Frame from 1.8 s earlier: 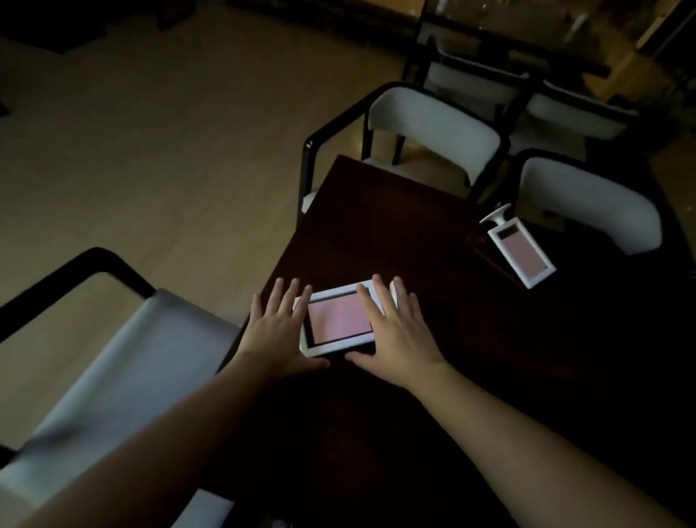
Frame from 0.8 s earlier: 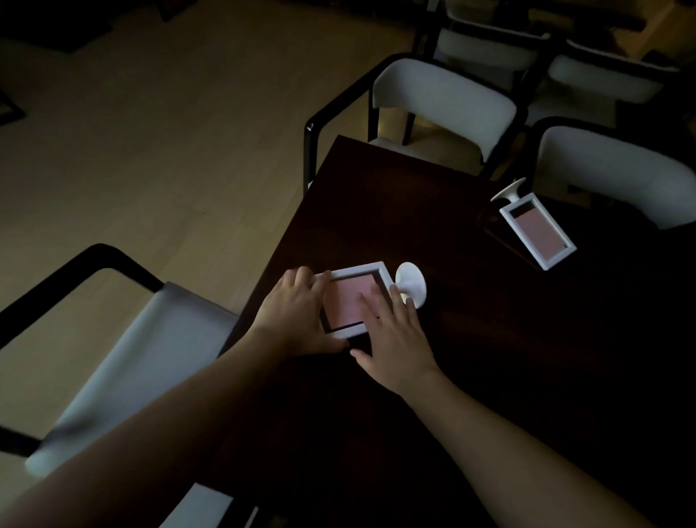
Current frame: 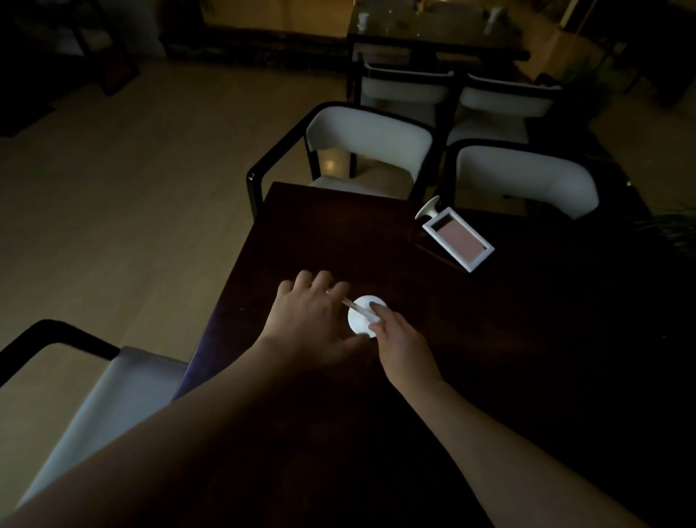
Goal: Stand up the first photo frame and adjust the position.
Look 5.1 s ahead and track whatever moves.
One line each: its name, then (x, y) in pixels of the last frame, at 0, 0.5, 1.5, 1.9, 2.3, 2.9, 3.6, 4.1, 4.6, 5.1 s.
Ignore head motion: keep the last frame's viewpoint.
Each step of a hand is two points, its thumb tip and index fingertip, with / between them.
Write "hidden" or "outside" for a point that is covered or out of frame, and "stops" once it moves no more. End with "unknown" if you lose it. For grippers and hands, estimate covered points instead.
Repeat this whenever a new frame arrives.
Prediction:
white pedestal photo frame with pink card: (351, 308) (369, 305) (375, 294) (372, 294) (372, 294) (374, 293) (435, 314) (505, 347) (607, 390) (687, 409)
left hand: (368, 330)/(342, 286) (345, 302)/(357, 264) (368, 325)/(341, 257) (349, 360)/(327, 298) (358, 380)/(351, 326) (363, 373)/(359, 327) (406, 388)/(409, 341) (473, 426)/(477, 374) (571, 474)/(568, 414) (638, 485)/(633, 427)
right hand: (376, 327)/(373, 303) (380, 322)/(389, 274) (393, 310)/(428, 264) (388, 350)/(413, 307) (367, 363)/(379, 325) (368, 353)/(377, 323) (406, 379)/(424, 351) (475, 412)/(492, 385) (572, 457)/(583, 424) (639, 469)/(652, 441)

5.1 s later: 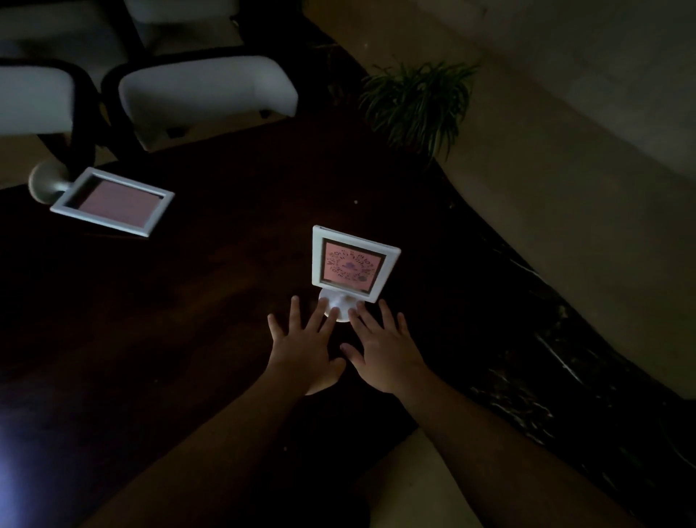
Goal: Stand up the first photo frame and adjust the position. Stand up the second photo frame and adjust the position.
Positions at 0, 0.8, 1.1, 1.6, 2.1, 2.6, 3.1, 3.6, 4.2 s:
white pedestal photo frame with pink card: (350, 269) (387, 219) (392, 196) (408, 176) (409, 181) stops
left hand: (345, 356)/(335, 305) (391, 284)/(376, 248) (400, 260)/(385, 226) (413, 237)/(400, 206) (405, 241)/(391, 206) (365, 249)/(330, 216) (231, 294)/(184, 263) (69, 309)/(9, 273) (82, 267)/(33, 231)
right hand: (343, 341)/(353, 306) (389, 276)/(390, 251) (398, 251)/(397, 228) (411, 229)/(411, 209) (411, 233)/(411, 208) (385, 234)/(377, 201) (276, 265)/(274, 216) (120, 282)/(130, 224) (104, 234)/(114, 184)

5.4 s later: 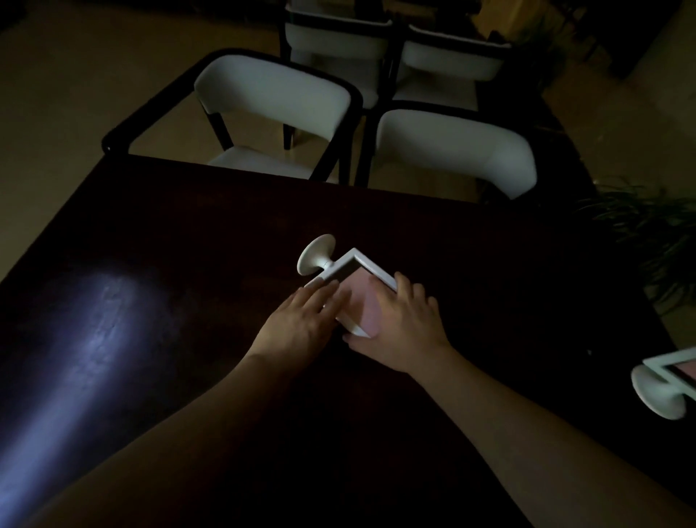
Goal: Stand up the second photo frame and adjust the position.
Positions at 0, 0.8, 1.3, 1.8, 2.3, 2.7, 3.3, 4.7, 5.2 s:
white pedestal photo frame with pink and green card: (357, 296) (329, 331) (324, 312) (316, 302) (318, 293) (319, 293) (322, 285) (441, 321) (512, 330)
left hand: (331, 330)/(344, 291) (290, 358)/(301, 331) (294, 347)/(294, 300) (268, 320)/(286, 261) (301, 321)/(276, 241) (295, 370)/(248, 295) (310, 391)/(304, 330) (422, 431)/(418, 366) (493, 434)/(491, 374)
right hand: (346, 339)/(375, 278) (383, 382)/(376, 352) (378, 333)/(370, 314) (366, 286)/(354, 258) (348, 294)/(352, 242) (353, 346)/(381, 286) (318, 372)/(323, 332) (421, 407)/(427, 366) (493, 413)/(496, 374)

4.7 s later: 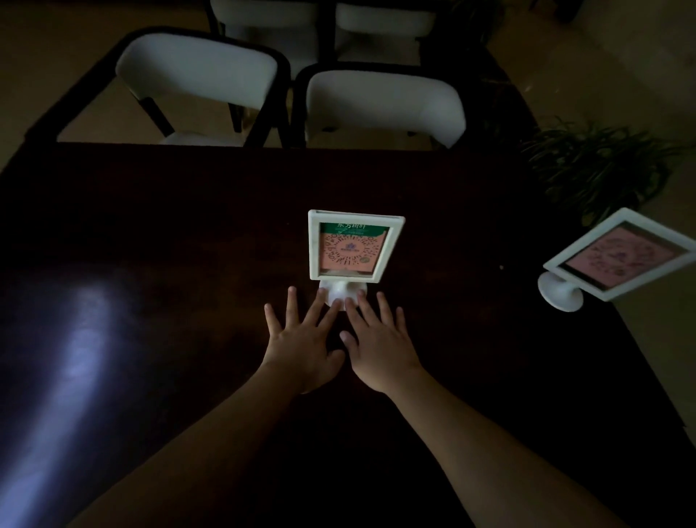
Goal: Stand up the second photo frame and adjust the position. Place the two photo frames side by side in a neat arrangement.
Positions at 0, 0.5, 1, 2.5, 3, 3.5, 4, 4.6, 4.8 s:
white pedestal photo frame with pink card: (616, 259) (616, 259) (616, 259) (616, 259) (579, 259) (569, 257) (559, 260) stops
white pedestal photo frame with pink and green card: (350, 251) (417, 251) (477, 257) (602, 265) (579, 265) (562, 264) (549, 265) stops
left hand: (343, 349)/(337, 296) (409, 343)/(405, 294) (469, 346)/(463, 297) (591, 266)/(627, 181) (582, 240)/(606, 194) (555, 240)/(577, 210) (543, 240)/(562, 219) (541, 242)/(562, 218) (549, 237)/(571, 211)
right hand: (342, 330)/(348, 296) (406, 325)/(412, 294) (465, 328)/(468, 297) (663, 262)/outside (664, 236)/(658, 188) (660, 234)/(641, 217) (647, 232)/(624, 222) (640, 231)/(617, 220) (638, 234)/(618, 216)

